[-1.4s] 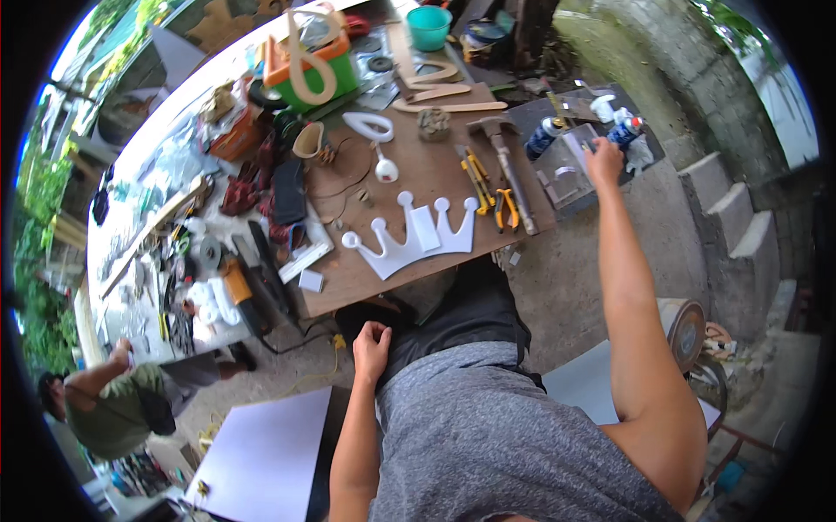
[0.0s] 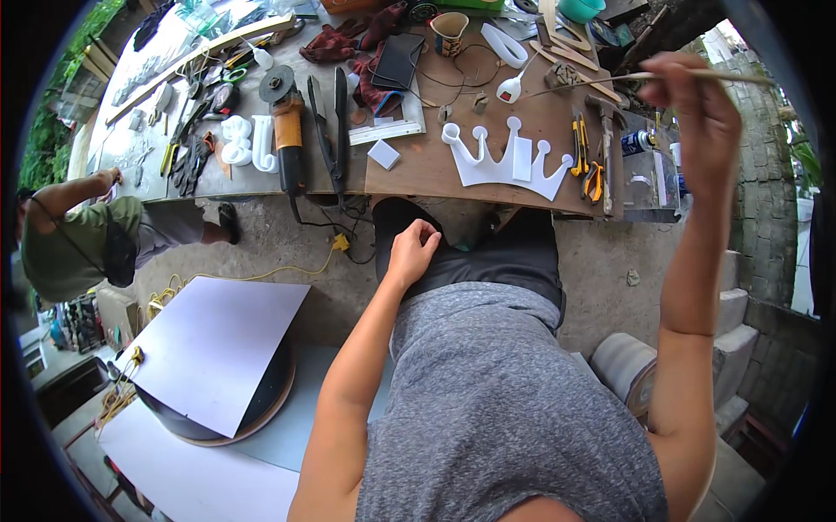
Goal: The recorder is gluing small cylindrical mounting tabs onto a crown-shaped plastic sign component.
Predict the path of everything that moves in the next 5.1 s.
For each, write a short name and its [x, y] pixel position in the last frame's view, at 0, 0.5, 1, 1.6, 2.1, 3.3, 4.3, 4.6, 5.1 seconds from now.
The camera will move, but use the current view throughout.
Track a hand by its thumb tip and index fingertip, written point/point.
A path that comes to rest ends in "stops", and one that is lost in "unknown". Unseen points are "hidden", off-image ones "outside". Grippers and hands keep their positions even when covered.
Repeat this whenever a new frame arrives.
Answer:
thin metal rod tool with wooden handle: [630, 77] [479, 84] [468, 89] [465, 91] [466, 90] [466, 86] [465, 83] [468, 75] [614, 90]
right hand: [674, 73]/[648, 65] [466, 87]/[475, 89] [456, 97]/[467, 92] [458, 97]/[472, 96] [454, 94]/[476, 96] [457, 89]/[474, 95] [465, 90]/[474, 90] [459, 86]/[470, 84] [628, 26]/[610, 13]

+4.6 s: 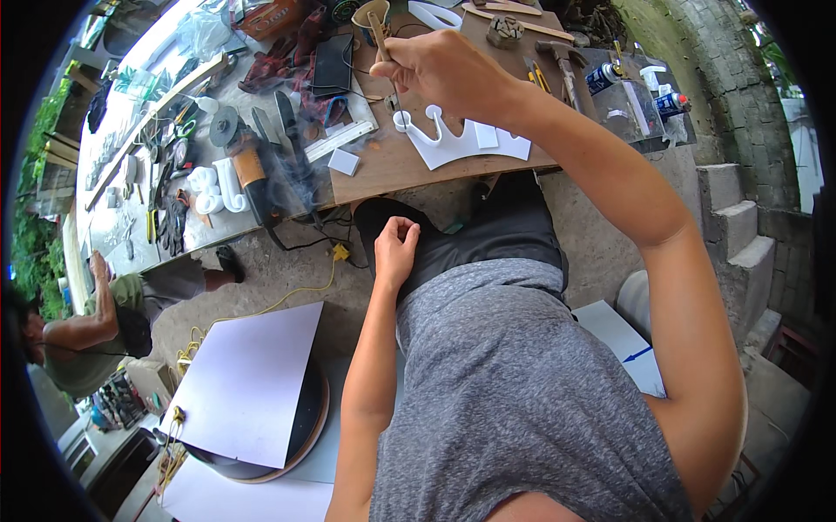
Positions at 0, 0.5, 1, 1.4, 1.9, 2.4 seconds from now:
thin metal rod tool with wooden handle: [387, 63] [549, 28] [666, 36] [646, 97] [635, 96] [635, 96]
right hand: [379, 77]/[393, 71] outside [678, 68]/[665, 51] [649, 106]/[651, 102] [639, 107]/[641, 104] [637, 109]/[641, 105]

